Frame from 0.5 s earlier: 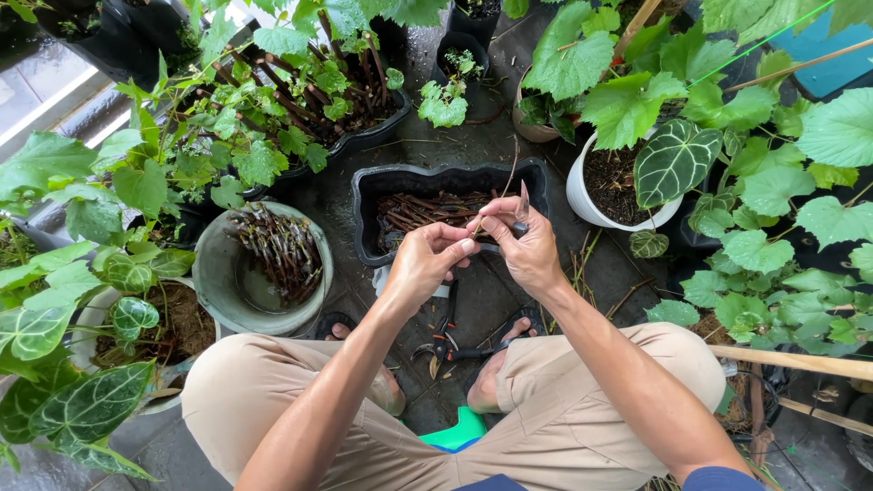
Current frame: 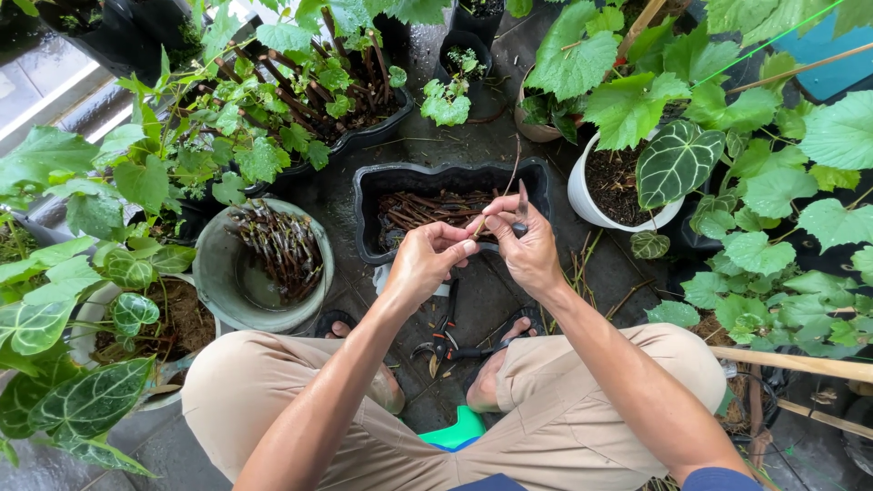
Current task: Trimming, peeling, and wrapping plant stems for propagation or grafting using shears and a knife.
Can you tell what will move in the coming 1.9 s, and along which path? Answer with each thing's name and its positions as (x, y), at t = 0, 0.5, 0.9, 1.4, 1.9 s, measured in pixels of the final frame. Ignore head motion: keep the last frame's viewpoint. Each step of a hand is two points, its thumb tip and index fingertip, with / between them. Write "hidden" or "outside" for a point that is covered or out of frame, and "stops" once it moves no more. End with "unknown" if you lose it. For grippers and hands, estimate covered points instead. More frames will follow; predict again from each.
left hand: (475, 247)/(468, 240) (474, 245)/(468, 238) (474, 245)/(469, 238) (469, 244)/(464, 238) (457, 233)/(453, 231)
right hand: (487, 216)/(485, 212) (492, 210)/(491, 209) (480, 216)/(479, 213) (475, 222)/(475, 220) (478, 234)/(480, 195)

